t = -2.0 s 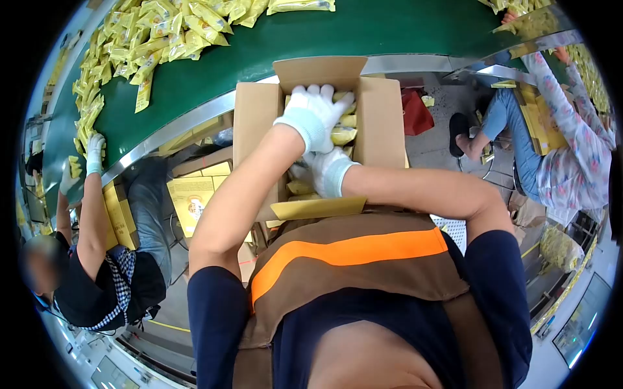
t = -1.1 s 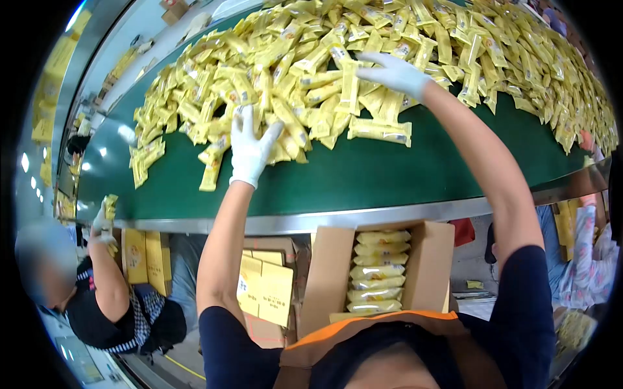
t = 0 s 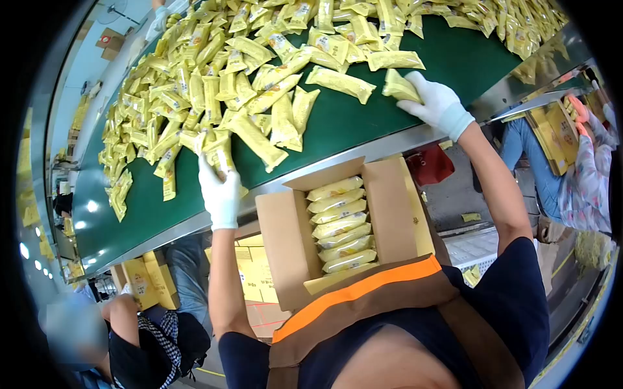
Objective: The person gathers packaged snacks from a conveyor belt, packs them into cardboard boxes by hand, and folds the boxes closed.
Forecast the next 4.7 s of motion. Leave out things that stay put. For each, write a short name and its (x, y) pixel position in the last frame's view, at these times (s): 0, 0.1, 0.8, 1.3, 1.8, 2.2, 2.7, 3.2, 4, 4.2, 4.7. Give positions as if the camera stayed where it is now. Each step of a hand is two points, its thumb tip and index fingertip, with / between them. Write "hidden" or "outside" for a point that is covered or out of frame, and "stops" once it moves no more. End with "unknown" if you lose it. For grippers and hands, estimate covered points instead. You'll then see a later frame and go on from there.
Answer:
bunch of yellow snack packets: (220, 158) (210, 158) (232, 152) (251, 160) (225, 152) (236, 161) (242, 160) (319, 114) (257, 116) (229, 156) (359, 201)
bunch of yellow snack packets: (401, 88) (362, 76) (391, 69) (379, 92) (325, 130) (310, 146) (371, 117) (408, 101) (396, 94) (352, 229) (353, 255)
left hand: (229, 169)/(204, 152) (215, 164)/(191, 156) (245, 165)/(224, 142) (258, 175)/(240, 152) (236, 168)/(214, 145) (248, 178)/(223, 150) (259, 178)/(224, 134) (325, 143)/(319, 86) (268, 110)/(255, 89) (171, 176)/(219, 120) (360, 228)/(370, 177)
right hand: (402, 106)/(407, 84) (359, 91)/(367, 67) (384, 77)/(387, 51) (384, 114)/(377, 77) (335, 156)/(310, 116) (322, 166)/(297, 137) (378, 143)/(363, 100) (409, 121)/(409, 81) (407, 117)/(391, 65) (385, 245)/(344, 223) (369, 278)/(340, 257)

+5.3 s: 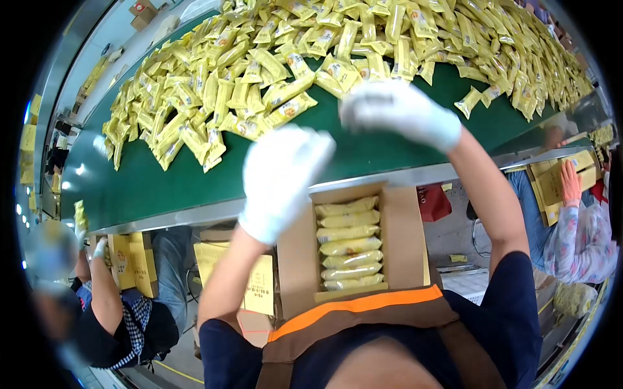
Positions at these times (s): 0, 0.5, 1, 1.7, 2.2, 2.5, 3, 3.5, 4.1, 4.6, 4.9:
bunch of yellow snack packets: (282, 107) (294, 145) (287, 159) (287, 163) (293, 165) (254, 179) (368, 216) (372, 221) (375, 229) (365, 221) (369, 221)
bunch of yellow snack packets: hidden (361, 117) (369, 107) (372, 127) (373, 142) (371, 238) (341, 268) (346, 267) (368, 253) stops
left hand: (310, 169)/(327, 139) (292, 161)/(288, 132) (278, 168)/(272, 146) (284, 176)/(279, 152) (294, 179)/(287, 144) (224, 167)/(255, 154) (362, 224)/(378, 196) (372, 232)/(374, 199) (379, 239)/(380, 209) (360, 245)/(358, 213) (363, 247)/(360, 214)
right hand: (356, 122)/(340, 114) (375, 126)/(362, 114) (376, 120)/(370, 100) (365, 138)/(376, 117) (384, 167)/(380, 140) (385, 266)/(368, 234) (356, 278)/(335, 258) (359, 289)/(340, 279) (411, 220)/(398, 215) unknown

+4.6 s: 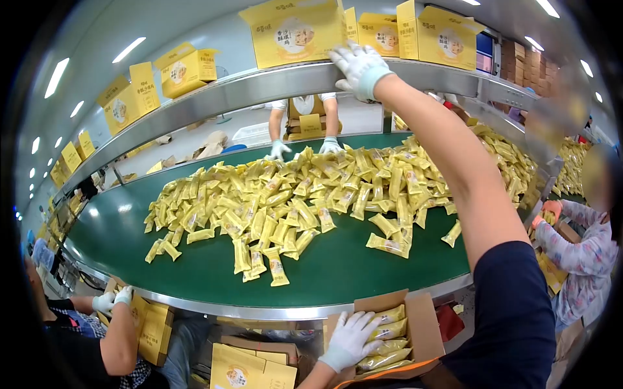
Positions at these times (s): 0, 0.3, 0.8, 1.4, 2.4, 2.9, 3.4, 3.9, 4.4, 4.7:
yellow cardboard box: (382, 338) (382, 338) (392, 348) (498, 213) (466, 52) (467, 49) (467, 49) hidden hidden hidden
yellow cardboard box: hidden hidden (393, 344) (393, 344) (393, 344) (393, 344) (385, 344) (409, 331) (414, 336) (421, 342)
left hand: (380, 341)/(378, 318) (383, 342)/(380, 318) (389, 342)/(389, 318) (376, 329)/(376, 312) (392, 350)/(395, 331) (400, 345)/(401, 329) (361, 348)/(355, 341) (359, 348)/(362, 337) (388, 335)/(375, 307) (383, 319)/(433, 307)
right hand: (339, 83)/(335, 52) (383, 265)/(376, 255) (425, 340)/(417, 342) (541, 235)/(546, 228) (467, 40)/(464, 25) (451, 131)/(449, 120) (440, 338)/(448, 324) (495, 300)/(514, 274) (473, 294)/(474, 292) (452, 344)/(447, 340)

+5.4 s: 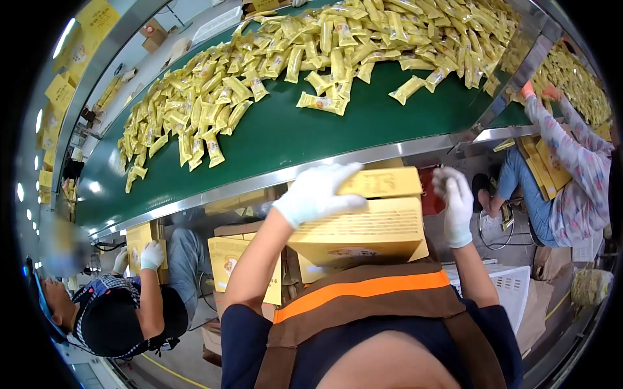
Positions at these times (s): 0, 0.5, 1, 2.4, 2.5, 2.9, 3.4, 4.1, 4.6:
yellow cardboard box: (358, 219) (364, 196) (364, 209) (383, 209) stops
bunch of yellow snack packets: hidden hidden hidden hidden hidden hidden (314, 125) (337, 137) (317, 143)
bunch of yellow snack packets: hidden hidden hidden (378, 99) (378, 99) (378, 99) (393, 118) (405, 121) (395, 104)
left hand: (360, 202)/(354, 167) (326, 220)/(324, 209) (344, 223)/(339, 189) (287, 130)/(269, 112) (303, 137)/(286, 112) (309, 138)/(298, 116) (324, 132)/(305, 108) (324, 149)/(335, 119) (310, 153)/(310, 133)
right hand: (449, 179)/(440, 172) (374, 250)/(363, 232) (380, 220)/(380, 190) (328, 48)/(329, 47) (345, 17)/(353, 6) (326, 81)/(328, 64) (401, 125)/(391, 105) (414, 131)/(409, 114) (395, 102)/(400, 96)

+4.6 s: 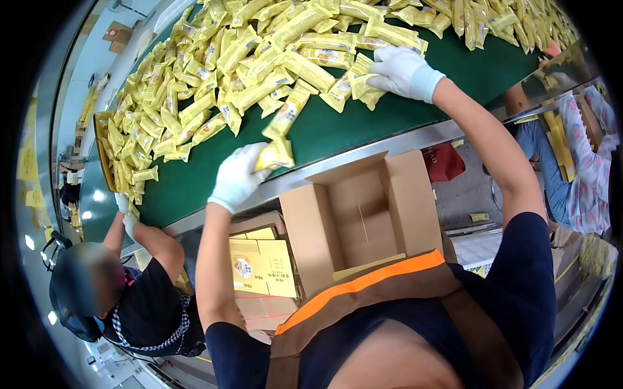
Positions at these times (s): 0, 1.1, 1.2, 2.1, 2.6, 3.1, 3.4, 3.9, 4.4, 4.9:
bunch of yellow snack packets: (274, 156) (262, 135) (288, 106) (311, 118) (283, 107) (304, 122) (312, 142) (336, 173) (405, 195) (396, 193)
bunch of yellow snack packets: (370, 86) (376, 103) (390, 79) (383, 84) (394, 88) (370, 102) (386, 106) (394, 205) (378, 246) (386, 239)
left hand: (267, 171)/(264, 146) (270, 157)/(243, 119) (294, 130)/(275, 93) (322, 137)/(299, 92) (290, 132)/(277, 81) (318, 145)/(288, 90) (312, 170)/(306, 110) (338, 232)/(344, 162) (393, 209)/(418, 169) (389, 202)/(401, 184)
right hand: (370, 83)/(377, 72) (388, 125)/(379, 89) (395, 103)/(394, 65) (383, 103)/(374, 56) (399, 112)/(390, 69) (376, 121)/(355, 72) (402, 128)/(374, 84) (405, 221)/(377, 207) (387, 258)/(367, 236) (372, 259)/(363, 251)

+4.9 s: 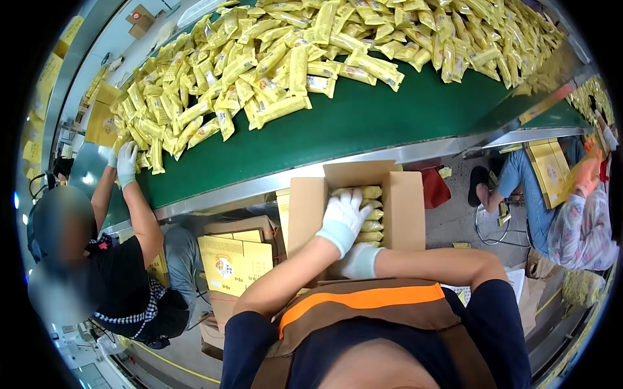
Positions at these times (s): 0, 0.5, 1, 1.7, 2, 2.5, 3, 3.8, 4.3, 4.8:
bunch of yellow snack packets: (350, 255) (362, 242) stops
bunch of yellow snack packets: (282, 109) (291, 105) (280, 147) (294, 98) (261, 130) (274, 132) (340, 127) (310, 129) (267, 108) (270, 86)
bunch of yellow snack packets: hidden hidden (349, 82) (409, 77) (418, 107) (358, 97) (409, 113) (393, 106) (389, 106) (388, 105)
left hand: (355, 217)/(368, 202) (294, 105)/(274, 81) (270, 155)/(270, 136) (294, 115)/(284, 90) (266, 145)/(253, 123) (275, 147)/(263, 125) (342, 146)/(337, 111) (316, 152)/(298, 113) (260, 93)/(262, 90) (270, 69)/(260, 72)
right hand: (333, 271)/(327, 263) (275, 47)/(283, 31) (351, 90)/(346, 70) (411, 86)/(419, 82) (416, 118)/(426, 99) (353, 110)/(368, 86) (412, 133)/(418, 97) (399, 124)/(402, 92) (395, 124)/(399, 93) (393, 122)/(397, 92)

